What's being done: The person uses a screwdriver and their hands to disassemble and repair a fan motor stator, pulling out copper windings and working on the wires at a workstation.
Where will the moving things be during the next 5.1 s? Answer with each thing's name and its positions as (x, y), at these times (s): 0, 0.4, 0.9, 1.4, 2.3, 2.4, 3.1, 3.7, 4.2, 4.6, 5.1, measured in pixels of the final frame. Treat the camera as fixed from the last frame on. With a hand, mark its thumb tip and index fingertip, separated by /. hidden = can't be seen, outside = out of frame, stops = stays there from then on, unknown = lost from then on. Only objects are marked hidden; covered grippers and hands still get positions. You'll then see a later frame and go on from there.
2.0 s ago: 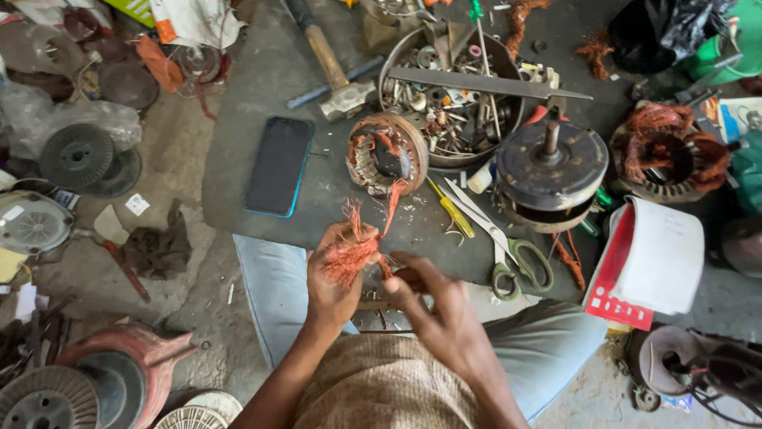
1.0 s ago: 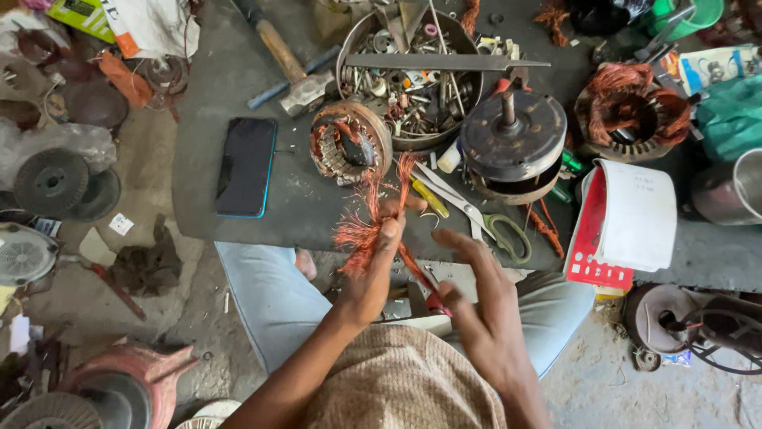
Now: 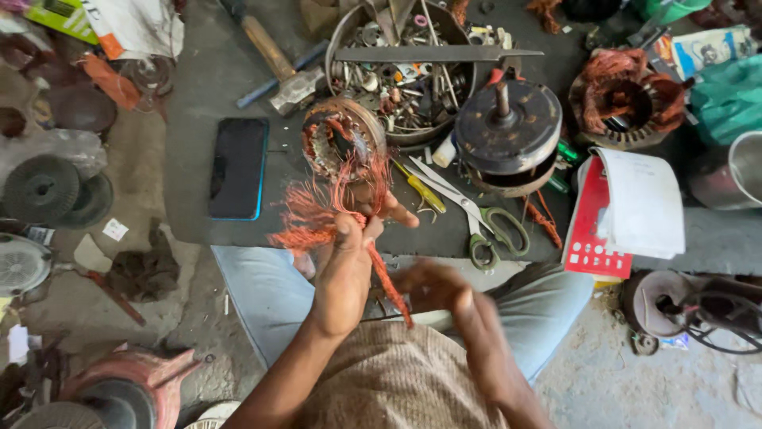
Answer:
long copper wire bundle: (355, 229) (368, 240) (381, 302) (430, 301) (409, 268) (411, 282) (442, 308) (437, 320) (451, 298) (451, 299) (445, 293)
left hand: (341, 223)/(391, 208) (370, 242)/(390, 249) (317, 201)/(332, 255) (345, 262)/(358, 328) (342, 190)/(360, 250) (361, 194)/(364, 259) (428, 280)/(413, 327) (422, 326)/(436, 312) (428, 296)/(434, 288) (447, 280)/(456, 311) (427, 270)/(429, 261)
right hand: (460, 281)/(400, 283) (404, 271)/(395, 257) (422, 308)/(408, 342) (453, 299)/(445, 305) (421, 280)/(410, 258) (424, 282)/(420, 277) (470, 323)/(449, 296) (453, 313)/(446, 334) (475, 300)/(459, 284) (467, 310)/(463, 286) (460, 311)/(449, 303)

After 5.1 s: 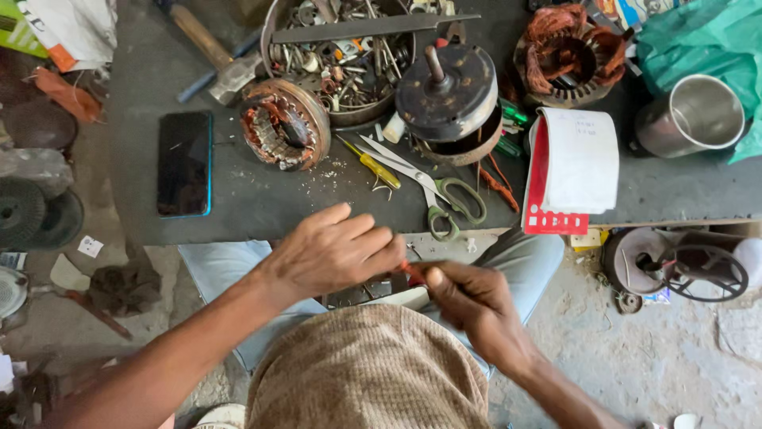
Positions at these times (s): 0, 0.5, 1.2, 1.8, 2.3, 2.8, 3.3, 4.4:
long copper wire bundle: (411, 271) (405, 257) (435, 287) (444, 277) (475, 226) (482, 243) (561, 204) (500, 146)
left hand: (390, 249)/(391, 239) (373, 288)/(372, 300) (416, 280)/(415, 288) (395, 295)/(391, 327) (423, 278)/(420, 276) (431, 287)/(413, 314) (426, 269)/(430, 247) (462, 253)/(467, 249)
right hand: (427, 286)/(418, 280) (502, 324)/(551, 270) (535, 200)/(509, 260) (454, 300)/(411, 270) (464, 220)/(431, 232) (455, 271)/(447, 262) (552, 212)/(569, 203) (502, 240)/(503, 221)

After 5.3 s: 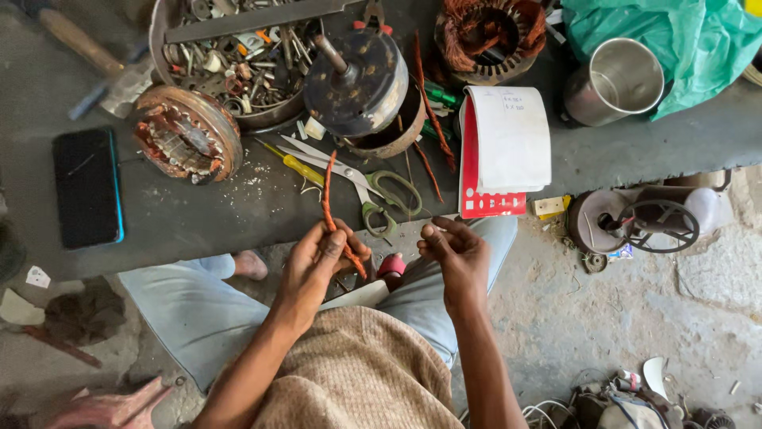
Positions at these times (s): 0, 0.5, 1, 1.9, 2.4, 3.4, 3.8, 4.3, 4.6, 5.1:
short twisted copper wire bundle: (330, 222) (332, 218) (316, 214) (312, 244) (315, 227) (280, 223) (279, 222) (270, 219) (272, 215) (276, 233)
left hand: (339, 233)/(353, 235) (333, 232)/(352, 225) (334, 228)/(359, 216) (355, 248)/(363, 251) (338, 245)/(350, 253) (310, 232)/(327, 233) (331, 240)/(343, 234) (326, 234)/(338, 232) (322, 233)/(336, 233) (331, 246)/(343, 241)
right hand: (429, 230)/(431, 222) (449, 238)/(446, 242) (380, 275)/(380, 283) (356, 228)/(365, 219) (458, 199)/(469, 208) (349, 228)/(352, 228) (347, 245)/(347, 246) (341, 257)/(342, 260) (336, 263)/(339, 268) (342, 259)/(343, 266)

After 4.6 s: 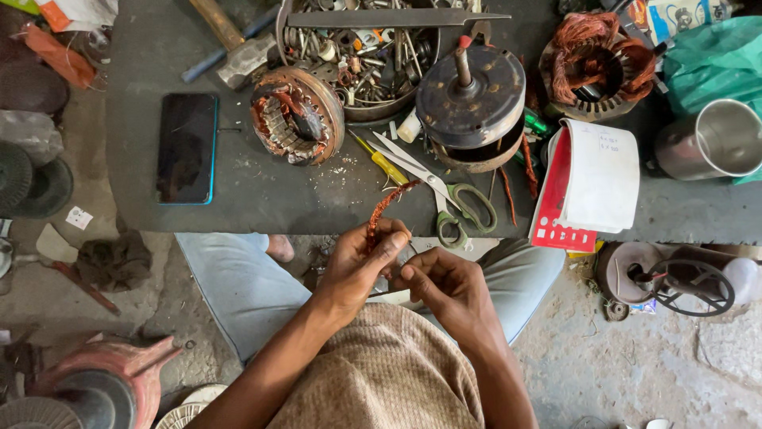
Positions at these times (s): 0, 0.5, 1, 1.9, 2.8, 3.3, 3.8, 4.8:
short twisted copper wire bundle: (376, 216) (374, 234) (366, 229) (388, 239) (383, 250) (398, 264) (396, 272) (398, 258)
left hand: (399, 240)/(407, 241) (403, 253)/(412, 251) (401, 246)/(410, 247) (416, 267)/(418, 278) (408, 266)/(403, 264) (412, 289)/(415, 291) (397, 283)/(384, 292) (392, 284)/(388, 263)
right hand: (406, 270)/(404, 276) (411, 268)/(407, 274) (413, 277)/(410, 283) (450, 268)/(426, 247) (429, 290)/(442, 298) (490, 251)/(493, 259) (464, 298)/(462, 287) (449, 304)/(452, 301)

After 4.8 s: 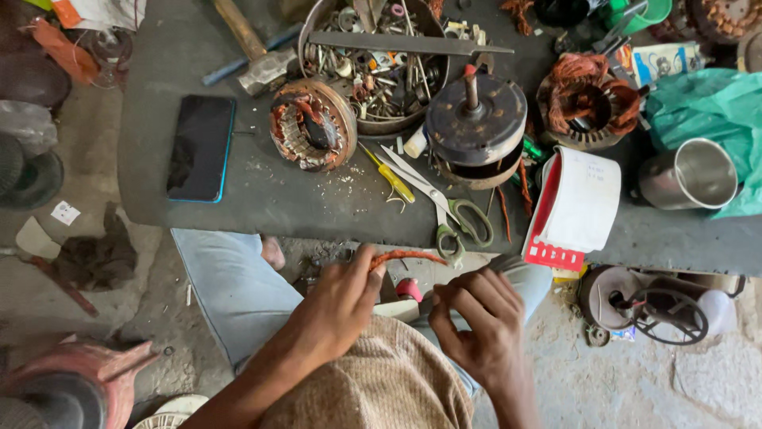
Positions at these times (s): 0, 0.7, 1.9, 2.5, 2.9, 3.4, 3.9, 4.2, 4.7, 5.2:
short twisted copper wire bundle: (391, 255) (389, 264) (389, 264) (368, 258) (370, 259) (372, 260) (379, 236) (382, 236) (391, 244) (395, 261)
left hand: (384, 279)/(381, 260) (375, 286)/(377, 261) (347, 266)/(359, 249) (362, 240)/(371, 217) (369, 238)/(382, 214) (336, 283)/(342, 269) (381, 257)/(390, 251) (381, 252)/(386, 250) (376, 240)/(382, 243) (380, 252)/(380, 257)
right hand: (439, 299)/(442, 296) (428, 297)/(432, 296) (438, 284)/(444, 272) (425, 291)/(421, 265) (403, 279)/(400, 264) (407, 276)/(403, 274) (413, 249)/(392, 235) (395, 241)/(392, 236) (401, 253)/(391, 255) (401, 274)/(399, 268)

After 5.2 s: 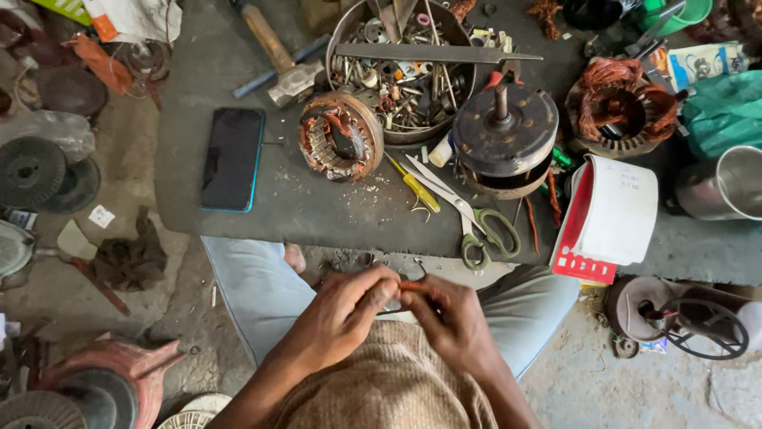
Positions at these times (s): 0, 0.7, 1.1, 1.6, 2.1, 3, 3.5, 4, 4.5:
short twisted copper wire bundle: (405, 286) (400, 310) (386, 271) (382, 294) (379, 311) (406, 302) (410, 262) (379, 261) (396, 270)
left hand: (389, 279)/(389, 282) (388, 304)/(390, 323) (377, 269)/(380, 273) (325, 346)/(338, 310) (358, 312)/(354, 320) (400, 290)/(423, 290) (396, 275)/(398, 256) (371, 279)/(380, 267) (396, 278)/(406, 255)
right hand: (410, 299)/(408, 292) (412, 298)/(410, 295) (406, 310)/(407, 307) (374, 341)/(360, 330) (406, 340)/(389, 315) (408, 298)/(396, 288) (441, 249)/(423, 244) (520, 237)/(501, 234) (397, 281)/(400, 277)

